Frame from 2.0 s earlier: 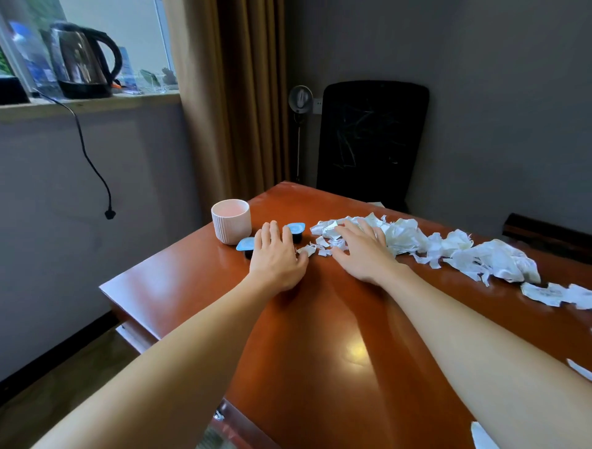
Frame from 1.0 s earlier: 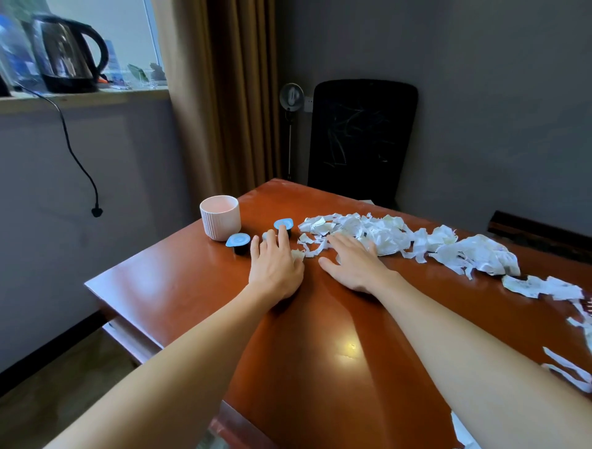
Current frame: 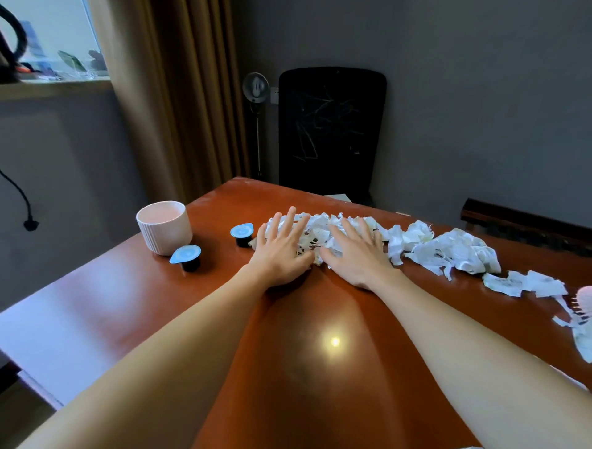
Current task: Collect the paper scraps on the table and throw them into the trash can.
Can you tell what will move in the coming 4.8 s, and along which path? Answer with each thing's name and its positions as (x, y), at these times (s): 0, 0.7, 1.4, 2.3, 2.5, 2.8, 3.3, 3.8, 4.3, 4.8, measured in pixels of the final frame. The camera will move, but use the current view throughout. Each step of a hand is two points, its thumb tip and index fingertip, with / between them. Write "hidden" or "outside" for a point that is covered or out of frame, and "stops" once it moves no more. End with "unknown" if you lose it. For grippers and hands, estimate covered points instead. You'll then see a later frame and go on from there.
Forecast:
bunch of small white paper scraps: (291, 233) (288, 257) (286, 272) (298, 266) (297, 262) (297, 263) (300, 270) stops
bunch of torn white paper scraps: (340, 231) (338, 252) (336, 278) (348, 279) (347, 277) (346, 277) (346, 283) stops
left hand: (311, 250)/(307, 214) (309, 272)/(301, 256) (309, 289)/(295, 247) (317, 281)/(317, 242) (319, 282)/(319, 250) (315, 283)/(309, 260) (305, 273)/(298, 271) (294, 274)/(303, 257) (295, 270)/(285, 276) (299, 273)/(290, 276)
right hand: (322, 247)/(329, 222) (321, 270)/(322, 249) (316, 296)/(329, 251) (328, 289)/(339, 250) (326, 288)/(342, 252) (331, 286)/(341, 264) (339, 289)/(351, 285) (348, 287)/(354, 278) (356, 283)/(360, 270) (350, 283)/(355, 271)

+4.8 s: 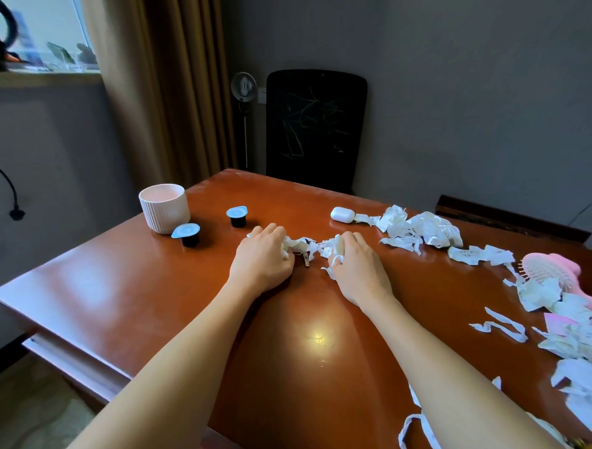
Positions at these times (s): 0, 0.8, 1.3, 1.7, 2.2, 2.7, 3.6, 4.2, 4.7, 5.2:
bunch of small white paper scraps: (290, 246) (283, 255) (282, 254) (274, 252) (270, 249) (264, 246) (260, 252) (251, 227) (246, 258) (259, 299)
bunch of torn white paper scraps: (333, 252) (328, 255) (334, 254) (332, 245) (316, 248) (318, 246) (342, 246) (343, 238) (329, 254) (327, 275)
left hand: (290, 245)/(282, 247) (272, 244)/(269, 244) (293, 250)/(277, 245) (278, 249)/(272, 250) (271, 246)/(265, 243) (262, 243)/(261, 244) (266, 254)/(257, 257) (259, 228)/(248, 234) (253, 260)/(244, 256) (263, 296)/(261, 283)
right hand: (335, 253)/(339, 243) (326, 260)/(328, 242) (331, 257)/(339, 245) (327, 242)/(332, 245) (312, 243)/(311, 233) (322, 243)/(319, 246) (346, 245)/(346, 228) (343, 235)/(342, 220) (333, 246)/(331, 228) (325, 270)/(324, 253)

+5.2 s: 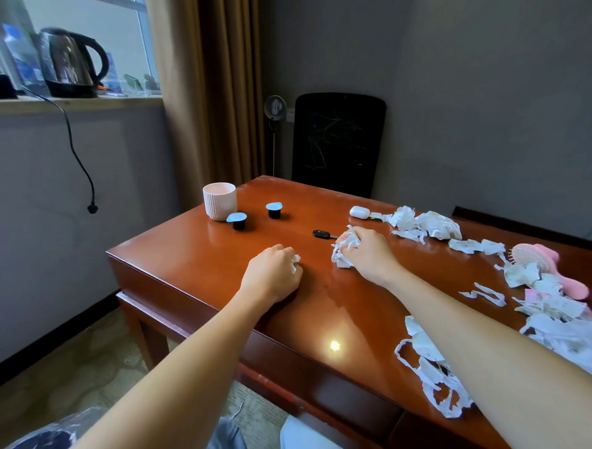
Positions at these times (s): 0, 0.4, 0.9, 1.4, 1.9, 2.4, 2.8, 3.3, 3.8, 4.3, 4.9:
bunch of small white paper scraps: (294, 263) (294, 264) (293, 262) (294, 263) (262, 240) (186, 229) (59, 255) outside outside outside outside
bunch of torn white paper scraps: (345, 248) (346, 251) (349, 250) (339, 246) (307, 224) (229, 217) (117, 239) outside outside outside outside
left hand: (298, 260)/(296, 253) (302, 261)/(290, 264) (295, 256)/(287, 261) (295, 258)/(283, 271) (266, 232)/(259, 251) (195, 219)/(183, 239) (80, 243)/(60, 270) outside outside outside outside
right hand: (344, 243)/(343, 233) (346, 248)/(344, 248) (351, 248)/(348, 248) (338, 241)/(336, 236) (309, 215)/(304, 209) (228, 210)/(229, 203) (121, 232)/(121, 222) (9, 304)/(0, 313) outside outside outside

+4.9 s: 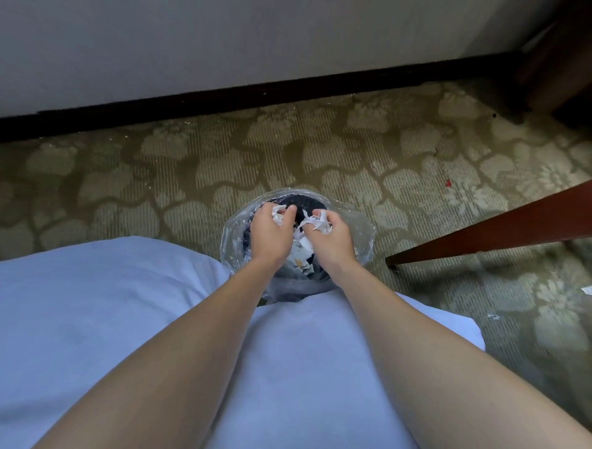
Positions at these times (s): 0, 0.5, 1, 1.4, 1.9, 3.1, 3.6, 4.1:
bunch of small white paper scraps: (278, 216) (293, 255) hidden hidden hidden hidden hidden hidden
bunch of torn white paper scraps: (315, 223) (307, 254) hidden hidden hidden hidden hidden hidden
left hand: (291, 206)/(286, 220) (297, 221)/(285, 208) (301, 226)/(300, 213) (360, 232)/(360, 211) unknown
right hand: (306, 222)/(310, 215) (313, 224)/(316, 214) (329, 235)/(327, 220) (400, 252)/(394, 223) unknown

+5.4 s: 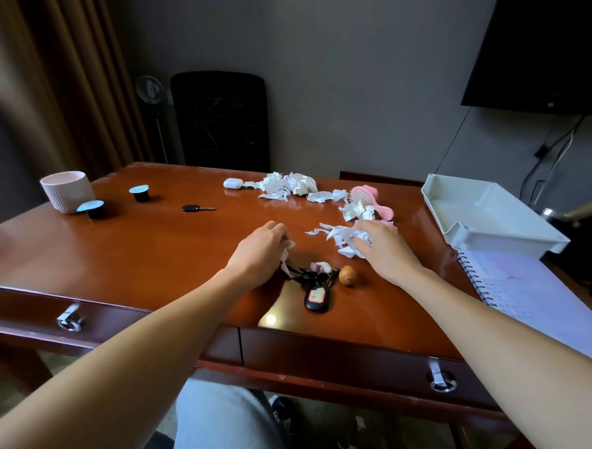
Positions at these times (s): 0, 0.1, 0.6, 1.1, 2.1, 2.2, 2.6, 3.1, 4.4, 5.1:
tangle of white paper strips: (286, 256) (282, 253) (248, 243) (174, 242) outside outside outside outside outside outside
bunch of large white paper scraps: (347, 239) (339, 234) (295, 222) (218, 222) outside outside outside outside outside outside
left hand: (290, 237)/(286, 242) (286, 232)/(281, 237) (245, 222)/(245, 226) (167, 222)/(169, 222) outside outside outside outside outside outside
right hand: (355, 236)/(353, 224) (347, 230)/(345, 218) (298, 218)/(299, 208) (219, 215)/(221, 205) outside outside outside outside outside outside

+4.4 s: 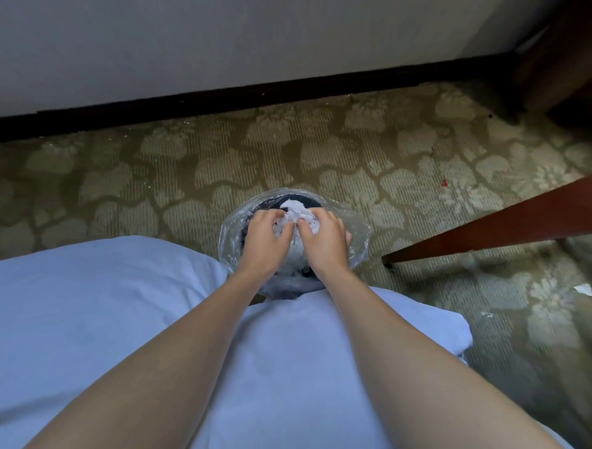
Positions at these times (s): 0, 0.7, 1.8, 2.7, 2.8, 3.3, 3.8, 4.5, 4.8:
tangle of white paper strips: (282, 223) (290, 255) hidden hidden hidden hidden hidden hidden hidden
bunch of large white paper scraps: (301, 217) (301, 255) hidden hidden hidden hidden hidden hidden hidden
left hand: (289, 222)/(285, 215) (291, 233)/(288, 218) outside unknown
right hand: (303, 218)/(306, 212) (307, 233)/(311, 212) unknown

